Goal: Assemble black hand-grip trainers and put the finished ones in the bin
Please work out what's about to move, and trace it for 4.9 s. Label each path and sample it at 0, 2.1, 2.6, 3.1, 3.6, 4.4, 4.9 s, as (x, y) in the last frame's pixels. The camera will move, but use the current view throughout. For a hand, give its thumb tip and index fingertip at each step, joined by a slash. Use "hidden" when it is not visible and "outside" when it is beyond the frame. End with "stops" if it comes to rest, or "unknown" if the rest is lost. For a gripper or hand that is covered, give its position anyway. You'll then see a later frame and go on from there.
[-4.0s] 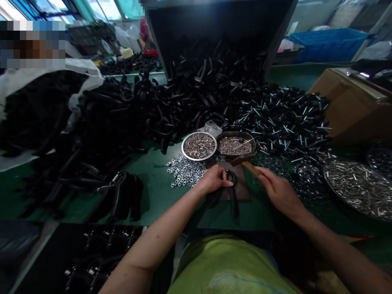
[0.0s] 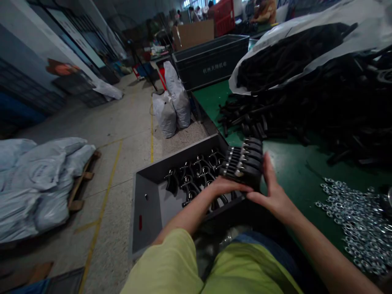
stack of black hand-grip trainers: (244, 163) (175, 192) hidden hidden hidden hidden hidden
black slotted trainer handle: hidden hidden hidden hidden hidden (366, 218) (342, 207)
left hand: (238, 187)/(238, 173) (189, 182)/(184, 182) outside outside unknown
right hand: (246, 193)/(268, 156) (263, 205)/(261, 189) outside/(344, 271) outside unknown

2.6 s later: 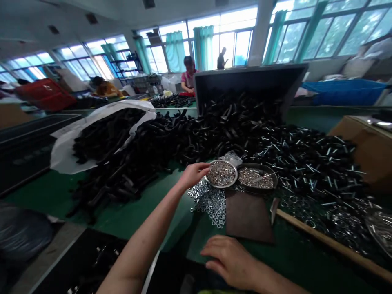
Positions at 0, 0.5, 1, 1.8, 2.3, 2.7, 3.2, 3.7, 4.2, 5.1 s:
black slotted trainer handle: hidden (257, 136) (234, 154) (195, 204) (188, 208) (193, 207) (193, 205) (192, 206) (200, 211) (210, 213)
left hand: (210, 169)/(211, 167) (256, 148)/(257, 151) (235, 155)/(229, 146) (205, 208)/(202, 196) (199, 210)/(196, 202) (204, 210)/(201, 202) (204, 209)/(200, 201) (202, 206)/(199, 202) (199, 211)/(202, 210) (222, 213)/(217, 207)
right hand: (206, 267)/(199, 258) (274, 228)/(263, 222) (333, 191)/(328, 190) (312, 190)/(303, 189) (318, 185)/(307, 180) (300, 182)/(299, 171) (308, 172)/(303, 170) (304, 179)/(302, 175) (315, 185)/(317, 180) (320, 190)/(320, 189)

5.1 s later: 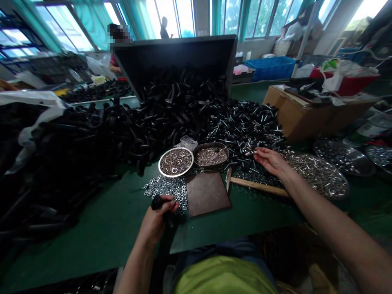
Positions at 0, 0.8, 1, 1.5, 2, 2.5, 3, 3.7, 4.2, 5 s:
black slotted trainer handle: (162, 207) (198, 203) (199, 204) (191, 214) (191, 220) (206, 233) (210, 233) (200, 227) (206, 229) (199, 222)
small metal spring: (251, 153) (230, 179) (218, 199) (213, 208) (211, 209) (212, 208) (212, 209) (205, 201) (209, 206) (195, 195)
left hand: (175, 201)/(171, 198) (210, 196)/(206, 194) (215, 202)/(213, 197) (209, 210)/(208, 204) (209, 215)/(209, 210) (220, 223)/(215, 217) (225, 223)/(219, 222) (204, 207)/(212, 214) (206, 207)/(216, 221) (192, 198)/(204, 207)
right hand: (256, 152)/(256, 151) (233, 182)/(233, 176) (216, 207)/(211, 197) (212, 211)/(214, 205) (212, 210)/(212, 205) (215, 206)/(212, 203) (213, 208)/(207, 208) (231, 199)/(231, 202) (211, 209)/(207, 207) (236, 163)/(237, 160)

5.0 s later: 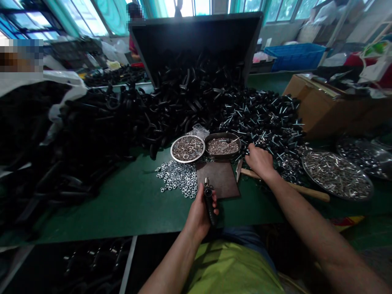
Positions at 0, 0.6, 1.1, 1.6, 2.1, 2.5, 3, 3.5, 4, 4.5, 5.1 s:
black slotted trainer handle: (209, 206) (211, 205) (210, 196) (210, 188) (212, 191) (212, 191) (212, 190) (212, 191) (214, 191) (199, 188) (202, 193)
small metal spring: (206, 180) (206, 181) (208, 176) (209, 172) (217, 178) (216, 179) (216, 180) (217, 179) (217, 179) (207, 169) (204, 170)
black adjustment knob with screw: (247, 151) (218, 193) (215, 193) (216, 188) hidden hidden hidden hidden hidden hidden hidden
right hand: (250, 154)/(250, 151) (224, 195)/(217, 194) (221, 191)/(215, 185) (217, 182)/(216, 186) (188, 148)/(189, 149) (186, 147)/(186, 147) (209, 168)/(210, 170) (210, 181)/(213, 184) (213, 152)/(211, 150) (217, 148)/(214, 147) (210, 177)/(210, 178)

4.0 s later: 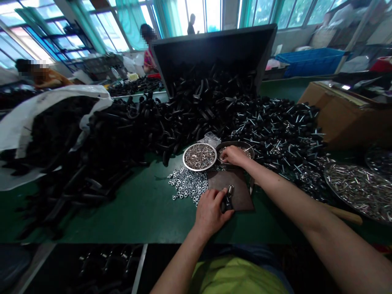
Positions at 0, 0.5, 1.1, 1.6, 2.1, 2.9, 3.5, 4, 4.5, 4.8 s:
wooden-handled hammer: (312, 202) (312, 202) (312, 202) (312, 202) (311, 196) (283, 210) (306, 200) stops
black slotted trainer handle: (227, 203) (212, 199) (215, 205) (226, 200) (226, 200) (225, 199) (228, 200) (241, 210) (239, 209) (234, 211)
small metal spring: (230, 190) (221, 179) (218, 181) (230, 188) (231, 189) (233, 186) (235, 184) (232, 184) (229, 185) (228, 186)
black hooked trainer handle: hidden hidden hidden hidden hidden hidden hidden (100, 181) (96, 175) (167, 193)
left hand: (231, 212)/(227, 190) (209, 184)/(212, 184) (208, 187)/(215, 189) (231, 210)/(228, 189) (231, 210)/(223, 193) (231, 210)/(223, 194) (239, 206)/(226, 193) (113, 176)/(106, 175) (96, 170)/(95, 171) (166, 203)/(167, 184)
right hand: (225, 161)/(223, 159) (230, 159)/(227, 156) (224, 188)/(224, 190) (235, 190)/(236, 190) (272, 188)/(274, 187) (257, 199)/(250, 189) (229, 199)/(225, 192) (231, 192)/(233, 193) (230, 191)/(233, 194) (228, 189)/(226, 192)

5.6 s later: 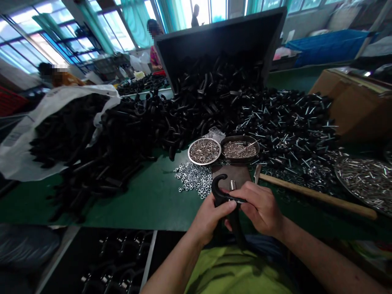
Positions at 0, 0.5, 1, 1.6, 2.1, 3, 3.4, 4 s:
wooden-handled hammer: (314, 194) (314, 194) (314, 194) (314, 194) (314, 194) (314, 194) (308, 193) (277, 192)
black slotted trainer handle: (238, 224) (237, 217) (239, 225) (236, 207) stops
left hand: (236, 203)/(233, 197) (235, 208)/(220, 181) (235, 210)/(226, 183) (198, 155)/(196, 154) (197, 150)/(196, 150) (227, 188)/(226, 190) (226, 199)/(229, 185) (219, 204)/(229, 189)
right hand: (240, 206)/(230, 199) (227, 194)/(227, 198) (227, 192)/(229, 194) (205, 153)/(207, 153) (212, 149)/(211, 151) (226, 177)/(225, 176) (270, 182)/(274, 179) (256, 180)/(247, 171)

